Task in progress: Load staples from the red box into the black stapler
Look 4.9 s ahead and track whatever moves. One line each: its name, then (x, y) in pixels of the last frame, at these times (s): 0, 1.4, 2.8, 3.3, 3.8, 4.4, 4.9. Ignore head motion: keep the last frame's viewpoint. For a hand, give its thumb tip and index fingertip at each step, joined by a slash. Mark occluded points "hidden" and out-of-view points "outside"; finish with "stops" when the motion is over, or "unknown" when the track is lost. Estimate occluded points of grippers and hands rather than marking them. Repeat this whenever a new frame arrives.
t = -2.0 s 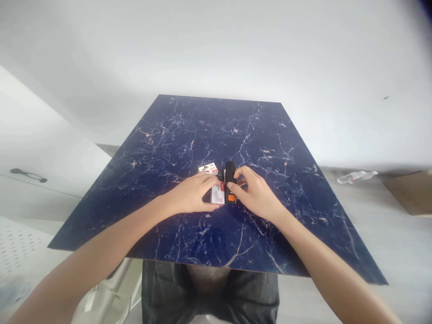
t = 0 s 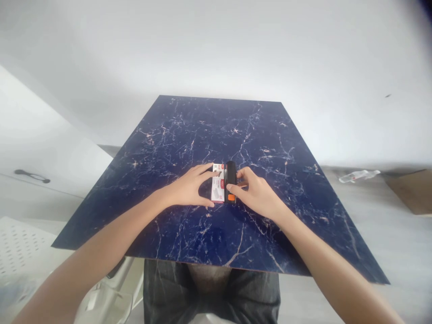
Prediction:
black and orange stapler: (231, 181) (326, 157) (344, 157) stops
red and white staple box: (217, 189) (309, 167) stops
red and white staple box: (217, 202) (308, 175) stops
small white printed box: (218, 171) (304, 153) stops
left hand: (211, 206)/(220, 173) (303, 182)/(305, 152) (222, 189)/(225, 167) (223, 187)/(225, 169) (222, 187)/(223, 168) stops
right hand: (230, 186)/(237, 181) (314, 162)/(321, 152) (219, 189)/(216, 164) (220, 188)/(216, 166) stops

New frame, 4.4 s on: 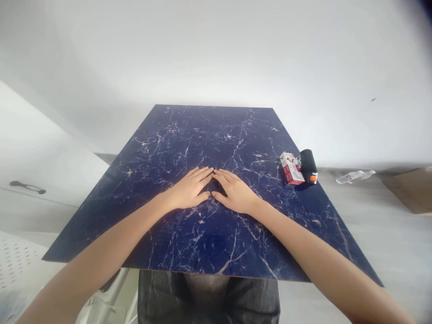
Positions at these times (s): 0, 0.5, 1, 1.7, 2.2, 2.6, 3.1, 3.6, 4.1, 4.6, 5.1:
black and orange stapler: (308, 167) (308, 167) (308, 167) (308, 167) (306, 163) (240, 158) (151, 159) (147, 161) (152, 164) (149, 165) (152, 162)
red and white staple box: (295, 174) (295, 174) (295, 174) (295, 174) (293, 173) (237, 166) (190, 167) (142, 167) stops
red and white staple box: (294, 181) (294, 181) (294, 181) (294, 181) (293, 181) (238, 175) (191, 175) (145, 175) (140, 161) stops
small white printed box: (288, 159) (288, 159) (288, 159) (288, 159) (286, 159) (234, 153) (192, 153) (148, 153) stops
left hand: (211, 192)/(216, 175) (212, 193)/(216, 174) (212, 193)/(216, 174) (207, 179)/(210, 177) (208, 181)/(213, 178) (186, 163)/(194, 163) (141, 142)/(149, 134) (152, 175)/(152, 172) (150, 173)/(150, 171) (150, 175)/(149, 172) (158, 174)/(154, 171)
right hand: (214, 193)/(210, 176) (214, 193)/(211, 176) (214, 192)/(211, 175) (286, 152)/(302, 141) (298, 164)/(306, 164) (243, 158)/(252, 154) (152, 149)/(165, 155) (168, 159)/(163, 156) (189, 149)/(180, 150) (187, 148)/(184, 148) (184, 153)/(181, 149)

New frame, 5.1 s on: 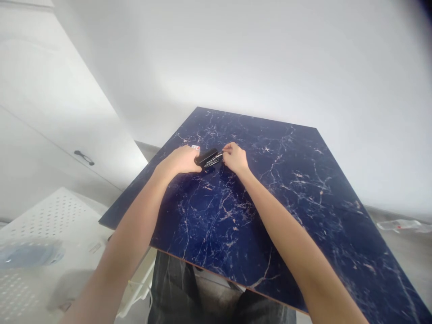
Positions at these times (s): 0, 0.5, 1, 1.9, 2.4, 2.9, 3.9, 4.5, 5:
black and orange stapler: (208, 158) (204, 150) (209, 151) (209, 151) (209, 151) (209, 151) (209, 151) (209, 151) (206, 146)
red and white staple box: (187, 162) (187, 162) (187, 162) (225, 162) (239, 161) (239, 161) (239, 161) (239, 161) (221, 158)
silver strip of staples: (220, 154) (215, 155) (210, 157) hidden hidden (223, 146) (223, 146) (223, 146) (220, 151)
left hand: (200, 170)/(196, 166) (206, 159)/(198, 155) (193, 166)/(184, 163) (225, 158)/(214, 155) (214, 154)/(218, 150) (243, 189)/(243, 179) (248, 212)/(252, 187) (214, 155)/(212, 142) (203, 154)/(200, 134)
right hand: (224, 155)/(222, 151) (222, 158)/(220, 150) (217, 163)/(213, 154) (251, 191)/(245, 185) (251, 193)/(244, 188) (249, 212)/(245, 184) (242, 218)/(246, 186) (241, 197)/(241, 179) (221, 157)/(218, 148)

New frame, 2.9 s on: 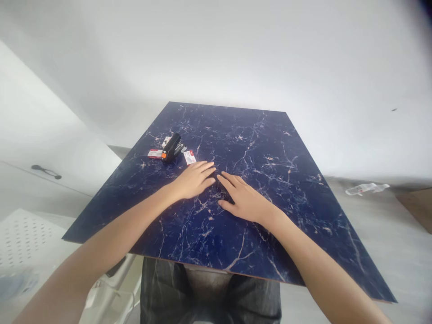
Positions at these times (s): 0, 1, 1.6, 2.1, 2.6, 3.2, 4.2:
black and orange stapler: (171, 148) (171, 148) (171, 148) (172, 142) (173, 144) (193, 155) (218, 192)
red and white staple box: (190, 157) (190, 157) (190, 157) (182, 152) (185, 156) (199, 168) (215, 208)
red and white staple box: (155, 154) (155, 154) hidden hidden hidden hidden (204, 180)
small white printed box: (166, 142) (166, 142) (166, 142) hidden hidden hidden (221, 181)
silver strip of staples: (184, 149) (184, 149) (184, 149) (190, 146) (199, 153) (210, 163) (230, 217)
left hand: (215, 181)/(217, 170) (222, 202)/(225, 177) (184, 151)/(180, 137) (174, 151)/(169, 131) (176, 151)/(170, 131) (192, 165)/(197, 143) (198, 197)/(203, 194)
right hand: (221, 201)/(215, 175) (216, 208)/(219, 177) (213, 188)/(214, 171) (193, 152)/(190, 143) (193, 149)/(186, 140) (213, 162)/(213, 163) (230, 197)/(233, 198)

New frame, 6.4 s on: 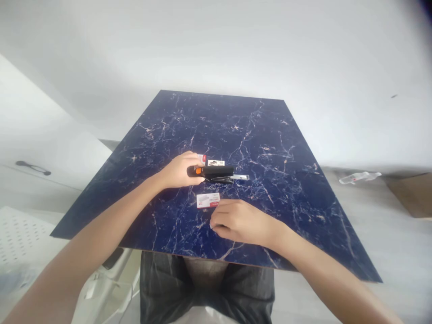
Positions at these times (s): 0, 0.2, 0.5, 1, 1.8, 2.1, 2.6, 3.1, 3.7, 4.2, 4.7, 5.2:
black and orange stapler: (214, 172) (215, 172) (215, 173) (215, 173) (215, 173) (216, 173) (224, 173) (231, 174) stops
red and white staple box: (208, 200) (208, 200) (208, 200) (208, 200) (208, 200) (208, 200) (208, 200) (204, 179) (218, 185) (217, 195) stops
red and white staple box: (202, 159) (202, 159) (202, 159) (202, 159) (202, 159) (202, 159) (202, 159) (202, 159) (202, 159) (197, 157) (218, 184) (217, 183)
silver strip of staples: (231, 198) (232, 196) (237, 177) (237, 177) (238, 177) (238, 177) hidden hidden hidden hidden hidden hidden
left hand: (203, 179)/(203, 172) (204, 180)/(203, 172) (204, 181)/(206, 173) (204, 181)/(206, 173) (203, 182)/(205, 175) (204, 182)/(204, 174) (217, 191)/(224, 168) (207, 192)/(212, 177) (214, 195)/(220, 182) (200, 170)/(202, 154) (216, 196)/(224, 179) (210, 173)/(218, 161)
right hand: (217, 226)/(217, 234) (234, 197)/(231, 200) (245, 177)/(241, 179) (241, 177)/(238, 181) (247, 180)/(244, 181) (251, 178)/(249, 176) (230, 180)/(233, 174) (232, 178)/(235, 161) (232, 178)/(235, 166) stops

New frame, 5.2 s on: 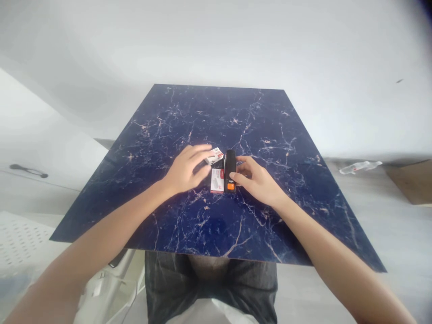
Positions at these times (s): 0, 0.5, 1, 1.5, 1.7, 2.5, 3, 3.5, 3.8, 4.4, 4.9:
black and orange stapler: (230, 170) (230, 170) (231, 172) (231, 171) (231, 167) (331, 145) (339, 152) stops
red and white staple box: (217, 192) (217, 192) (217, 192) (217, 193) (218, 191) (310, 166) (312, 168) (315, 170) stops
red and white staple box: (217, 180) (217, 180) (217, 181) (217, 181) (219, 179) (314, 157) (316, 161) stops
small white printed box: (215, 156) (217, 161) (218, 161) (217, 161) (219, 160) (307, 143) stops
left hand: (209, 170)/(217, 157) (202, 169)/(219, 161) (211, 195)/(218, 159) (210, 196)/(217, 162) (214, 195)/(220, 165) (309, 172)/(309, 143) (293, 156)/(289, 132) (222, 188)/(228, 168) (222, 196)/(226, 172) (222, 193)/(226, 174) (222, 192)/(226, 173)
right hand: (231, 174)/(233, 161) (232, 174)/(229, 164) (232, 174)/(230, 162) (235, 170)/(234, 160) (230, 180)/(231, 169) (318, 150)/(321, 153) (321, 136)/(331, 130) (215, 198)/(214, 162) (213, 204)/(212, 166) stops

